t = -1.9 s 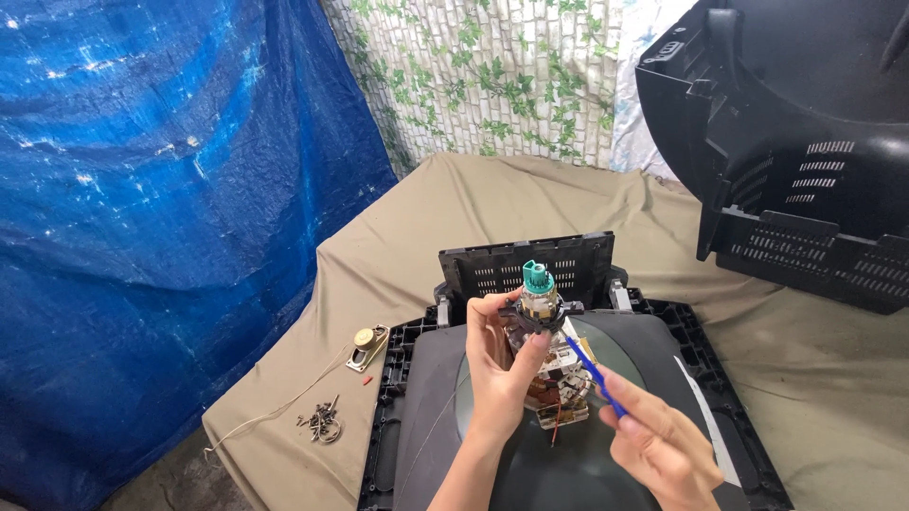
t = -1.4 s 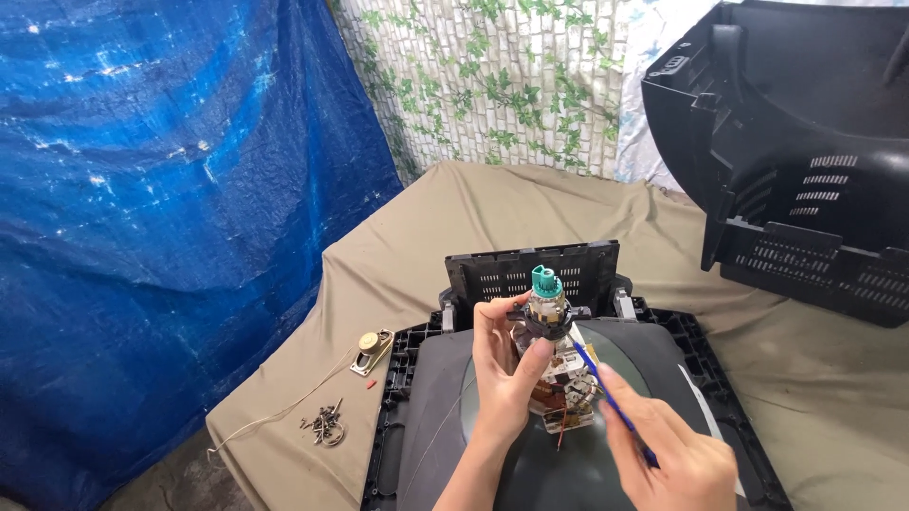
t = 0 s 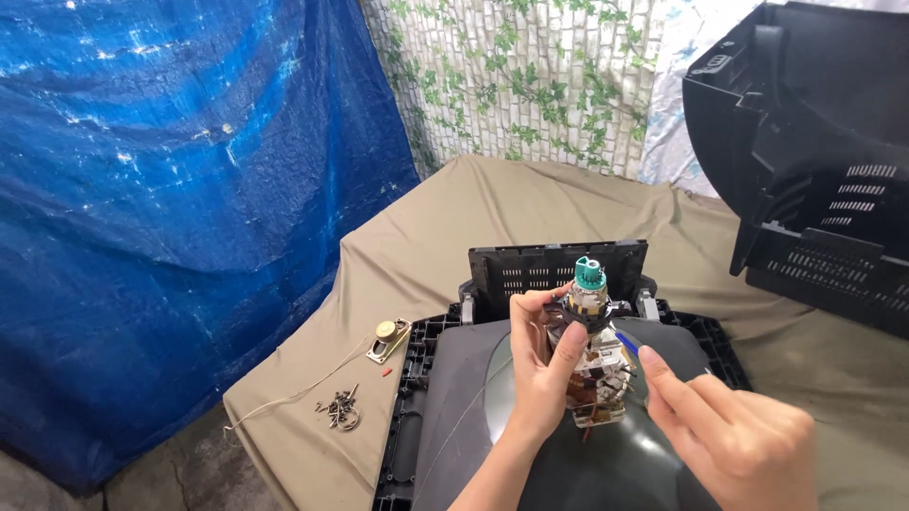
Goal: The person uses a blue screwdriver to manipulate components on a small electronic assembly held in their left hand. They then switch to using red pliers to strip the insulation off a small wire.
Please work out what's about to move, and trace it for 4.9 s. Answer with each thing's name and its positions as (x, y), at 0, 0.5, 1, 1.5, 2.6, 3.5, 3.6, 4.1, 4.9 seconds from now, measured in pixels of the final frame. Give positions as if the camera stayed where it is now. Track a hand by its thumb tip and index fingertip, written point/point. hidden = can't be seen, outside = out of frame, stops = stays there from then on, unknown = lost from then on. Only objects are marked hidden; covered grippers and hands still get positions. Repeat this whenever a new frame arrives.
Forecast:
blue screwdriver: (646, 361) (635, 353) (622, 352) (624, 346) (633, 355) (661, 360) (660, 359) (640, 367) (631, 354)
left hand: (580, 334)/(557, 298) (576, 329)/(556, 294) (581, 323)/(558, 294) (582, 318)/(560, 291) (585, 323)/(552, 291) (582, 322)/(564, 284) stops
right hand: (673, 376)/(654, 350) (643, 350)/(639, 345) (617, 357)/(621, 348) (613, 355)/(616, 341) (620, 353)/(628, 344) (681, 340)/(687, 347) (673, 348)/(675, 350) (636, 364)/(635, 353) (625, 351)/(636, 352)

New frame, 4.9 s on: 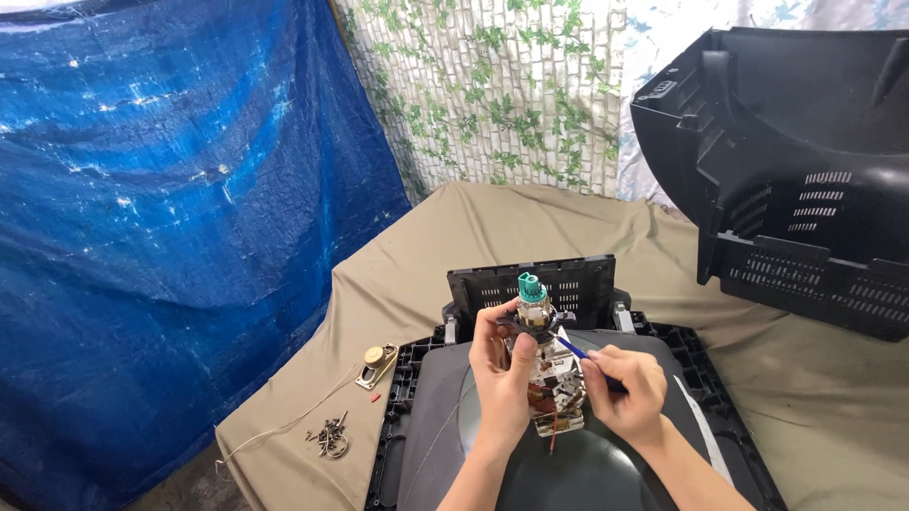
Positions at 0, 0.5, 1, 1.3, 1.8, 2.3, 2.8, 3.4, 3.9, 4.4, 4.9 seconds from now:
blue screwdriver: (589, 362) (589, 364) (593, 385) (584, 392) (581, 374) (589, 378) (586, 365) (586, 363) (585, 376) (591, 354) (604, 364)
right hand: (584, 359)/(593, 360) (579, 364)/(592, 359) (588, 380)/(604, 378) (577, 396)/(586, 391) (581, 375)/(584, 367) (598, 378)/(601, 378) (588, 366)/(596, 356) (594, 354)/(592, 352) (578, 378)/(590, 375) (581, 352)/(598, 352) (603, 361)/(616, 369)

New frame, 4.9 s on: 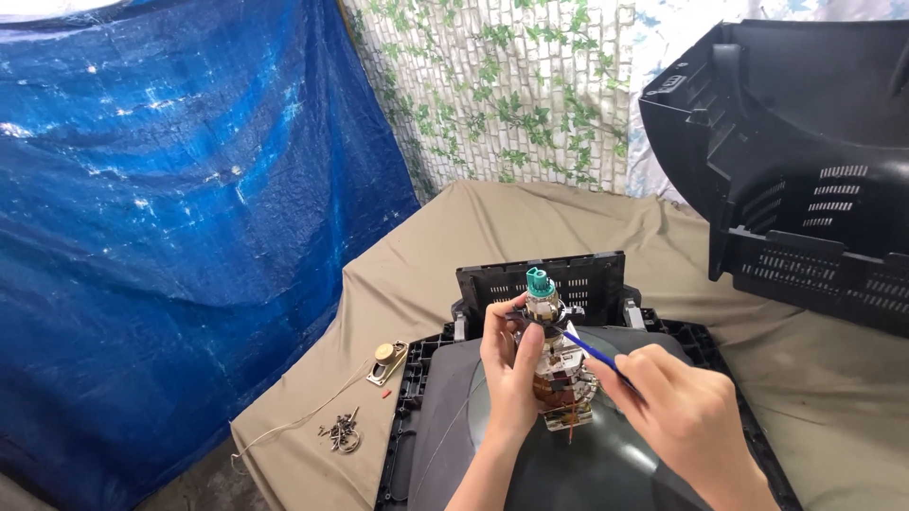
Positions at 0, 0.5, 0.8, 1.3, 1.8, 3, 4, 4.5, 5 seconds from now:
blue screwdriver: (609, 363) (650, 390) (659, 369) (617, 324) (595, 345) (728, 272) (678, 329) (630, 319) (626, 315)
left hand: (539, 332)/(529, 296) (556, 343)/(540, 303) (560, 349)/(540, 311) (552, 347)/(536, 312) (551, 343)/(535, 310) (539, 332)/(536, 331) (552, 341)/(526, 301) (553, 334)/(523, 314) (560, 332)/(529, 310)
right hand: (608, 360)/(621, 368) (635, 389)/(654, 382) (648, 380)/(644, 360) (579, 343)/(579, 299) (552, 333)/(567, 325) (706, 286)/(800, 207) (669, 312)/(638, 289) (586, 326)/(584, 311) (592, 321)/(588, 309)

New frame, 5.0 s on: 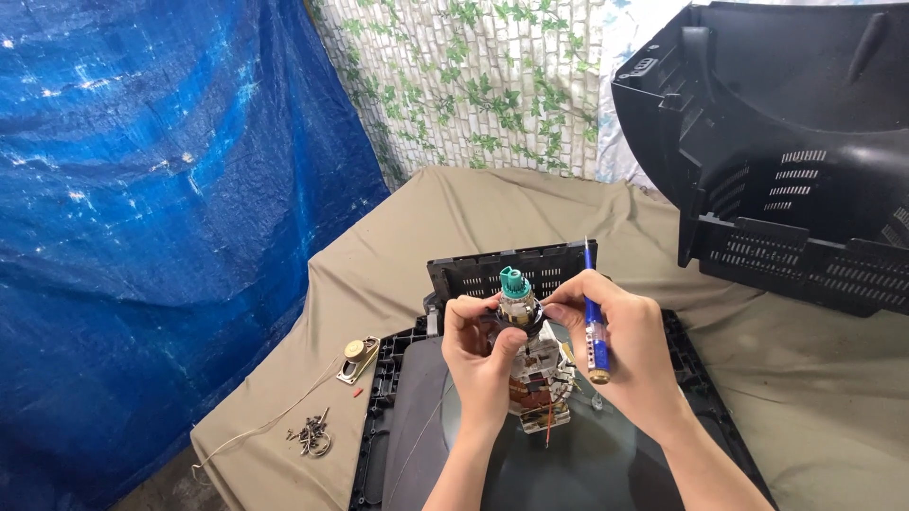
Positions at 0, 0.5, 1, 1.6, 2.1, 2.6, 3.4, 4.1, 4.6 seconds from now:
blue screwdriver: (594, 312) (595, 311) (599, 321) (590, 344) (592, 346) (585, 336) (579, 314) (576, 324) (580, 326)
left hand: (526, 332)/(495, 309) (481, 317)/(492, 316) (481, 313)/(490, 305) (479, 315)/(495, 314) (499, 330)/(495, 294) (503, 324)/(505, 310) (491, 324)/(515, 346) (469, 324)/(507, 356) (481, 327)/(517, 346)
right hand: (559, 319)/(555, 307) (550, 314)/(550, 312) (546, 332)/(545, 320) (542, 342)/(543, 319) (556, 326)/(550, 301) (537, 322)/(527, 287) (538, 291)/(524, 294) (539, 292)/(538, 312) (543, 305)/(547, 320)

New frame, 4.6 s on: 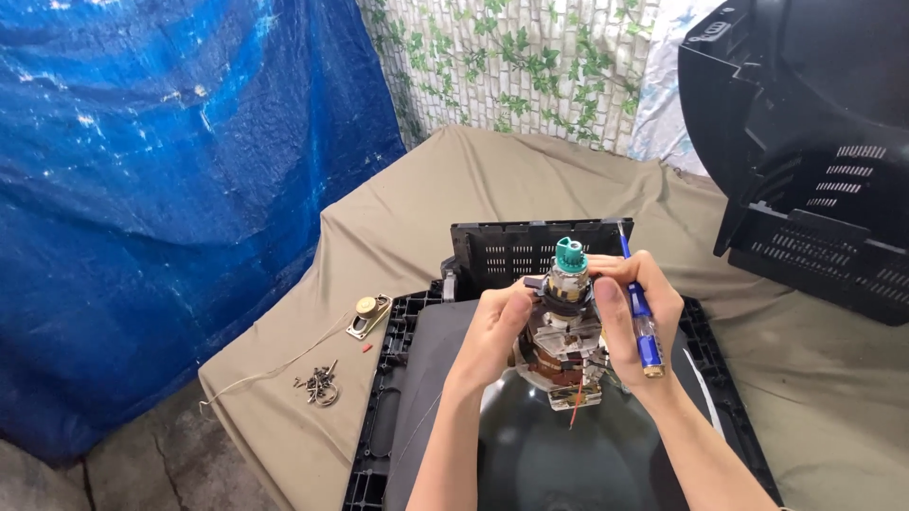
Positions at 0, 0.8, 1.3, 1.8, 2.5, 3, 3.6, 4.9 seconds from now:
blue screwdriver: (638, 302) (624, 305) (628, 305) (637, 304) (700, 275) (695, 287) (756, 316) (718, 316)
left hand: (530, 292)/(562, 317) (537, 280)/(540, 330) (528, 286)/(552, 321) (535, 288)/(538, 327) (537, 286)/(552, 316) (588, 398)/(574, 286) (510, 349)/(500, 237) (516, 343)/(520, 244)
right hand: (601, 276)/(597, 293) (552, 317)/(605, 286) (562, 313)/(602, 282) (610, 283)/(589, 274) (758, 307)/(689, 209) (798, 210)/(721, 221) (893, 265)/(791, 310) (825, 268)/(748, 303)

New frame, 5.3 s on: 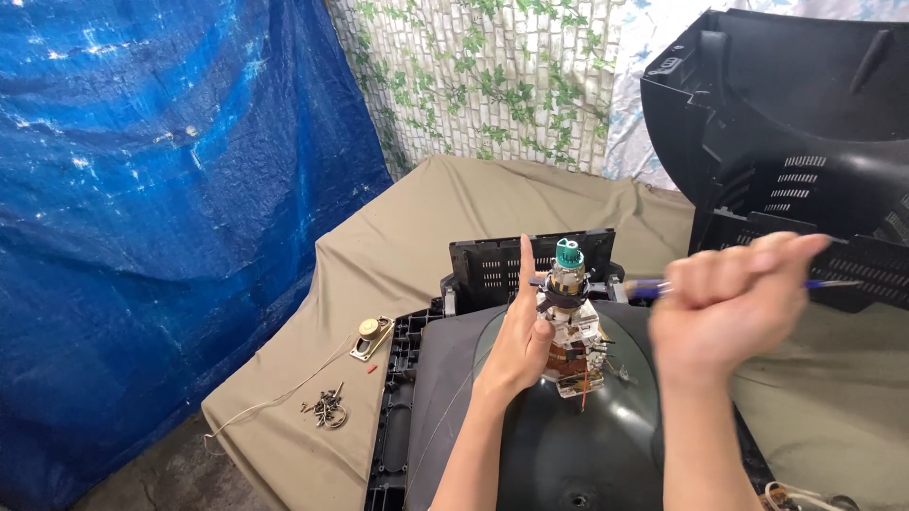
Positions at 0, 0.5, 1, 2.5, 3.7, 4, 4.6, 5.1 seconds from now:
blue screwdriver: (731, 287) (692, 296) (669, 280) (634, 282) (622, 305) (620, 307) (612, 314) (611, 310)
left hand: (547, 319)/(548, 253) (549, 326)/(521, 233) (520, 287)/(522, 268) (560, 299)/(549, 292) (522, 279)/(533, 269) (527, 280)/(540, 276) (550, 306)/(525, 265) (571, 312)/(536, 290)
right hand: (823, 248)/(760, 270) (749, 272)/(708, 283) (619, 257)/(616, 246) (602, 261)/(591, 290) (586, 303)/(577, 255) (565, 296)/(583, 276) (577, 290)/(584, 289) (572, 294)/(576, 281)

